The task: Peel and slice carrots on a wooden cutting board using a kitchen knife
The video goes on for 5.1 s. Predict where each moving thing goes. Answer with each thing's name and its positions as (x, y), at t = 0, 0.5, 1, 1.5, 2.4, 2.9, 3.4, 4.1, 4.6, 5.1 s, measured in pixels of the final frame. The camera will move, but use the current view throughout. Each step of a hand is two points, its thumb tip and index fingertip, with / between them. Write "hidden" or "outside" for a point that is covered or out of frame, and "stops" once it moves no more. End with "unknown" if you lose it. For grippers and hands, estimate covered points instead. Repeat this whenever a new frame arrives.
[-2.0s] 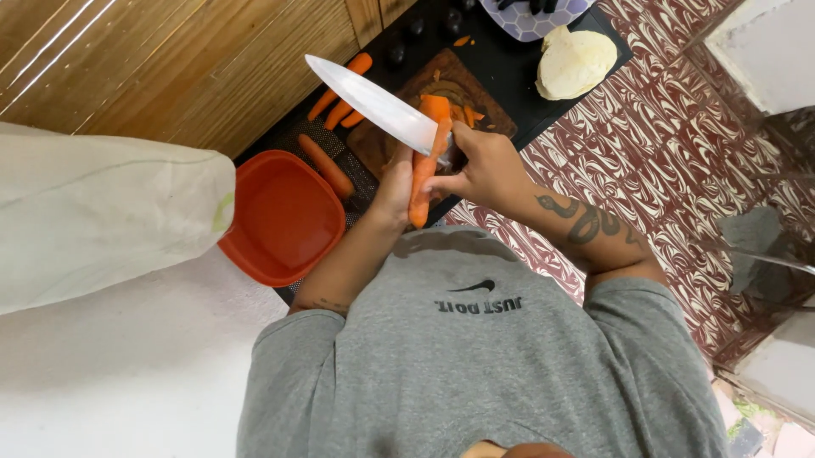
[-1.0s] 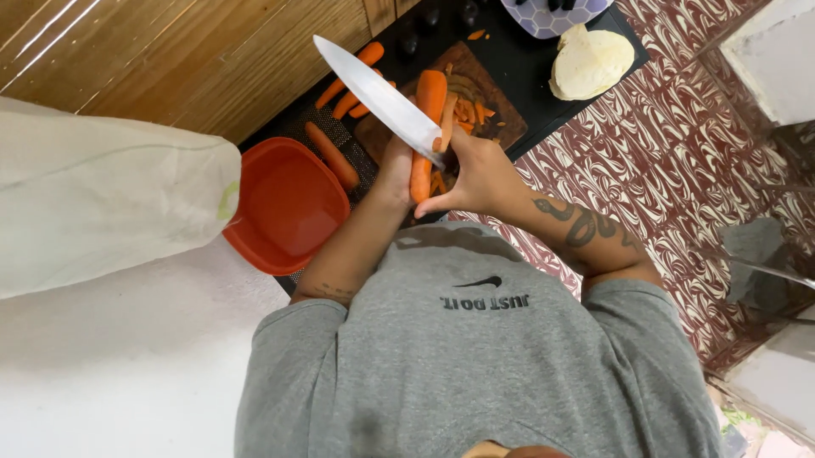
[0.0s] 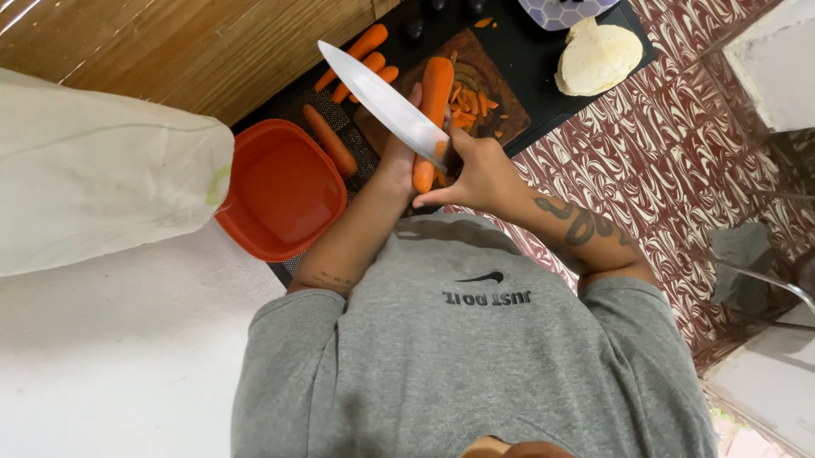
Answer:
large kitchen knife: (399, 116) (381, 136) (400, 100) (442, 74) (467, 57) (480, 57) (479, 59) (415, 104) (406, 97) (403, 99)
large thick carrot: (432, 123) (426, 120) (378, 118) (397, 122) (440, 144) (441, 150) (444, 152) (440, 152) (440, 144) (440, 146)
left hand: (411, 93)/(435, 107) (410, 83)/(436, 109) (353, 81)/(390, 83) (373, 89)/(413, 110) (428, 136)/(442, 125) (430, 132)/(454, 131) (437, 143)/(456, 120) (430, 141)/(447, 125) (435, 102)/(465, 111) (435, 111)/(460, 123)
right hand: (415, 206)/(449, 154) (412, 196)/(444, 169) (433, 128)/(435, 145) (436, 117)/(458, 117) (429, 147)/(474, 97) (441, 158)/(495, 106) (439, 157)/(497, 120) (440, 162)/(474, 144) (420, 212)/(468, 150) (420, 207)/(464, 155)

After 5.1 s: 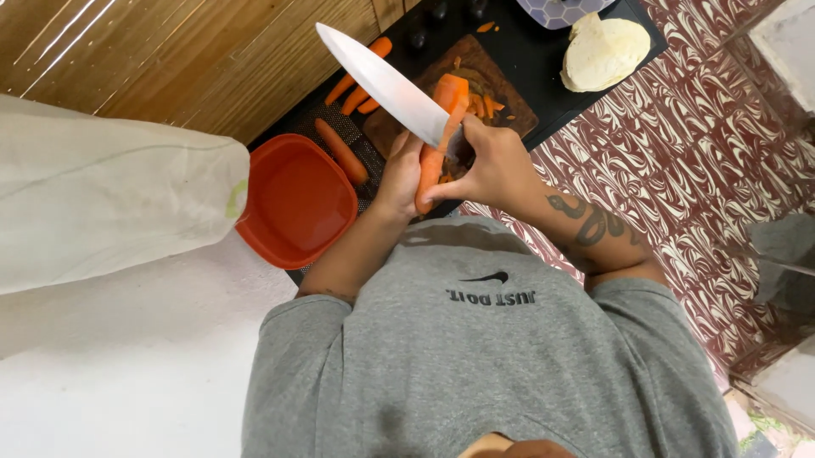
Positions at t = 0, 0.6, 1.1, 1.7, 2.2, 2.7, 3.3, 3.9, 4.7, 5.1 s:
large kitchen knife: (401, 99) (373, 187) (411, 110) (442, 66) (441, 57) (397, 112) (448, 69) (434, 73) (422, 77) (443, 69)
large thick carrot: (438, 141) (423, 114) (387, 122) (405, 141) (415, 142) (414, 131) (408, 129) (422, 148) (407, 122) (402, 121)
left hand: (430, 108)/(456, 118) (411, 94)/(431, 99) (373, 100)/(392, 109) (396, 119)/(413, 130) (411, 117)/(422, 136) (411, 94)/(428, 111) (401, 98)/(425, 106) (428, 107)/(436, 123) (398, 102)/(408, 104) (401, 106)/(404, 108)
right hand: (423, 203)/(464, 151) (407, 236)/(443, 200) (438, 109)/(439, 154) (415, 139)/(455, 109) (414, 146)/(456, 90) (409, 184)/(442, 155) (445, 132)/(466, 125) (420, 155)/(461, 135) (433, 119)/(453, 125) (435, 114)/(460, 116)

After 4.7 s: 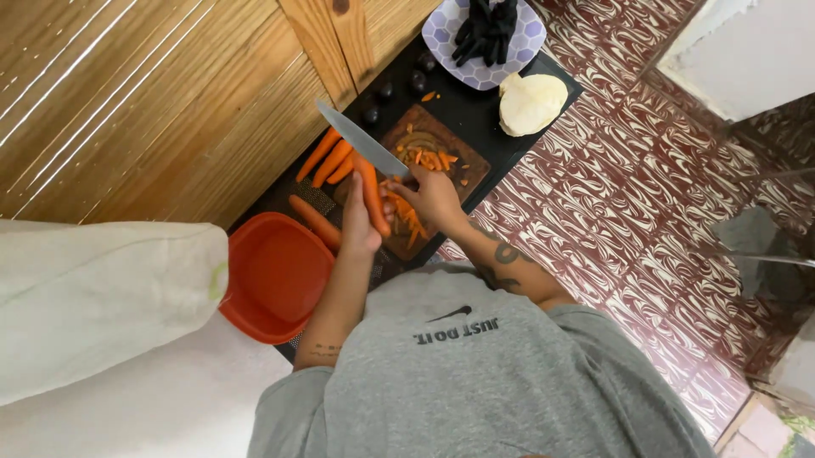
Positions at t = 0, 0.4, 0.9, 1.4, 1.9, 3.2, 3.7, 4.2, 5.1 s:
large kitchen knife: (376, 151) (393, 142) (420, 119) (417, 131) (385, 143) (396, 127) (396, 142) (394, 150) (395, 148)
large thick carrot: (371, 190) (366, 189) (378, 193) (388, 206) (397, 220) (364, 201) (363, 208) (372, 212) (374, 213)
left hand: (360, 174)/(370, 174) (363, 178)/(366, 178) (377, 184)/(387, 177) (369, 202)/(402, 186) (375, 202)/(403, 233) (342, 179)/(374, 188) (340, 188)/(371, 192) (352, 193)/(382, 196) (354, 192)/(384, 197)
right hand: (391, 185)/(411, 187) (393, 180)/(415, 178) (413, 172)/(419, 172) (402, 201)/(428, 169) (392, 225)/(432, 185) (405, 191)/(427, 165) (410, 188)/(417, 163) (402, 188)/(417, 175) (406, 190)/(418, 182)

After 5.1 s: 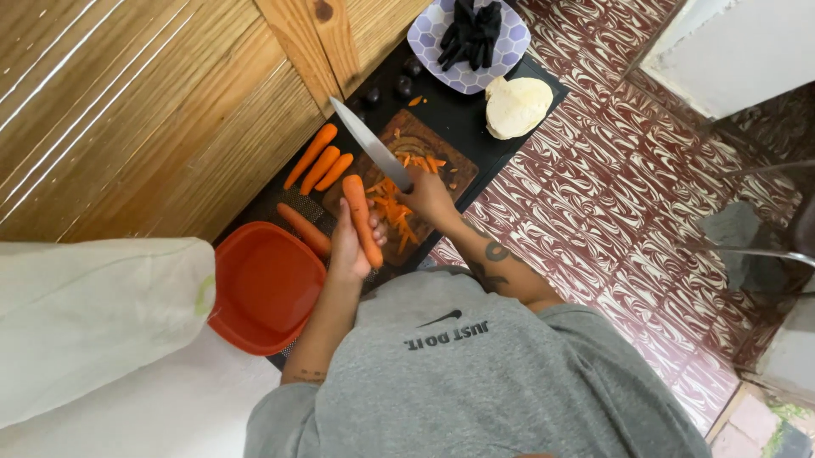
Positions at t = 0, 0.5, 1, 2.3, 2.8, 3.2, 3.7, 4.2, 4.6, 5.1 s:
large kitchen knife: (381, 154) (378, 159) (392, 145) (376, 144) (354, 160) (375, 148) (360, 157) (345, 172) (333, 204) (340, 208)
large thick carrot: (362, 220) (363, 218) (369, 215) (380, 229) (378, 233) (379, 228) (381, 236) (380, 237) (378, 226) (376, 219)
left hand: (341, 199)/(371, 203) (356, 198)/(370, 199) (354, 200)/(381, 195) (365, 213)/(393, 237) (357, 210)/(386, 239) (357, 212)/(392, 243) (363, 215)/(397, 240) (361, 207)/(391, 229) (364, 205)/(379, 218) (354, 198)/(343, 205)
right hand: (394, 196)/(405, 187) (390, 203)/(397, 182) (394, 186)/(405, 164) (365, 231)/(402, 183) (368, 235)/(403, 199) (366, 239)/(408, 185) (372, 235)/(404, 198) (377, 253)/(402, 204) (373, 248)/(398, 217) (376, 283)/(399, 228)

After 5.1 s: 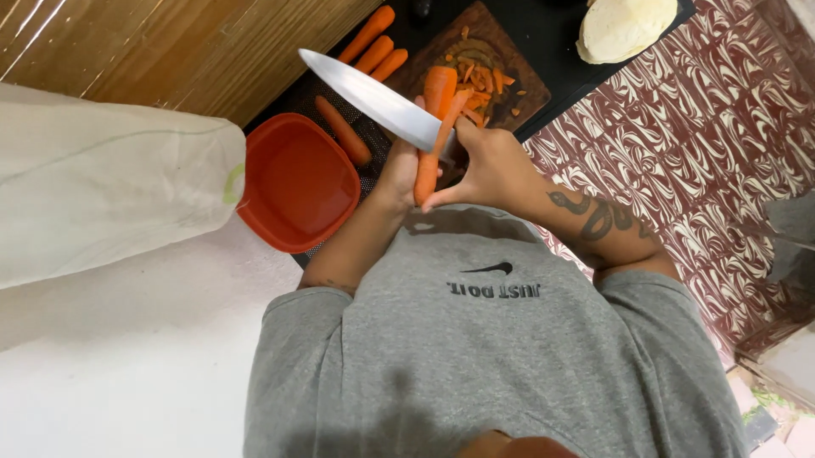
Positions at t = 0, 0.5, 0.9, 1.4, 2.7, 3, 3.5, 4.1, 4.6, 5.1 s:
large kitchen knife: (395, 112) (383, 134) (377, 139) (392, 104) (444, 69) (441, 67) (395, 111) (361, 197) (443, 61) (432, 72)
large thick carrot: (433, 134) (429, 132) (397, 93) (410, 113) (395, 105) (395, 113) (410, 126) (399, 113) (398, 137) (421, 160)
left hand: (414, 102)/(396, 109) (408, 95)/(342, 101) (376, 74)/(406, 106) (387, 79)/(415, 72) (374, 80)/(400, 76) (373, 78)/(402, 84) (388, 63)/(371, 47) (381, 71)/(408, 78) (384, 95)/(419, 101) (415, 151)/(450, 139)
right hand: (420, 207)/(456, 149) (419, 203)/(445, 162) (413, 185)/(434, 176) (401, 187)/(436, 139) (436, 118)/(468, 121) (439, 126)/(460, 123) (408, 199)/(439, 154) (400, 221)/(430, 197) (440, 117)/(465, 121) (420, 174)/(458, 134)

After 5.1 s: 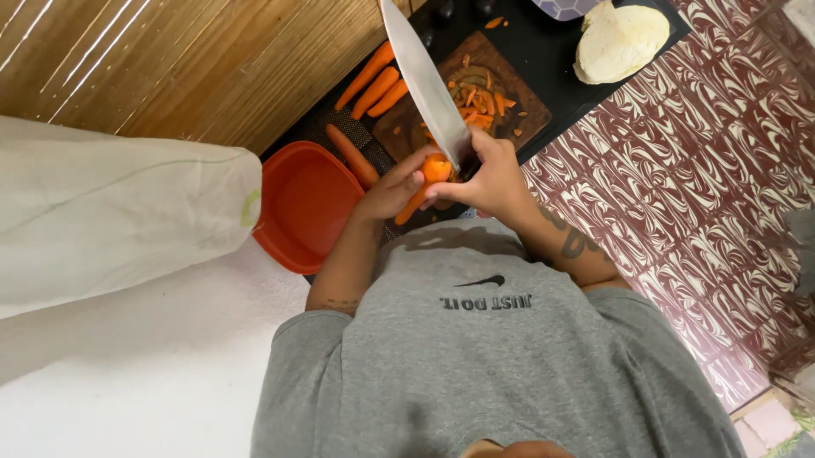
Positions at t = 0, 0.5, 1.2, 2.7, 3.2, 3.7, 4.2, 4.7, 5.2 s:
large kitchen knife: (432, 102) (430, 132) (458, 74) (460, 81) (443, 79) (451, 81) (462, 63) (455, 56) (463, 51)
large thick carrot: (425, 183) (426, 191) (416, 160) (402, 156) (401, 158) (404, 164) (410, 166) (416, 160) (422, 160)
left hand: (419, 174)/(452, 162) (428, 180)/(459, 156) (413, 144)/(426, 131) (397, 126)/(414, 127) (397, 130)/(410, 129) (402, 133)/(413, 131) (412, 138)/(421, 133) (415, 134)/(429, 127) (410, 133)/(432, 129)
right hand: (424, 196)/(459, 157) (427, 190)/(457, 177) (465, 129)/(468, 149) (434, 147)/(456, 131) (438, 147)/(455, 125) (445, 136)/(465, 113) (446, 126)/(464, 115) (448, 119)/(469, 99) (452, 128)/(465, 113)

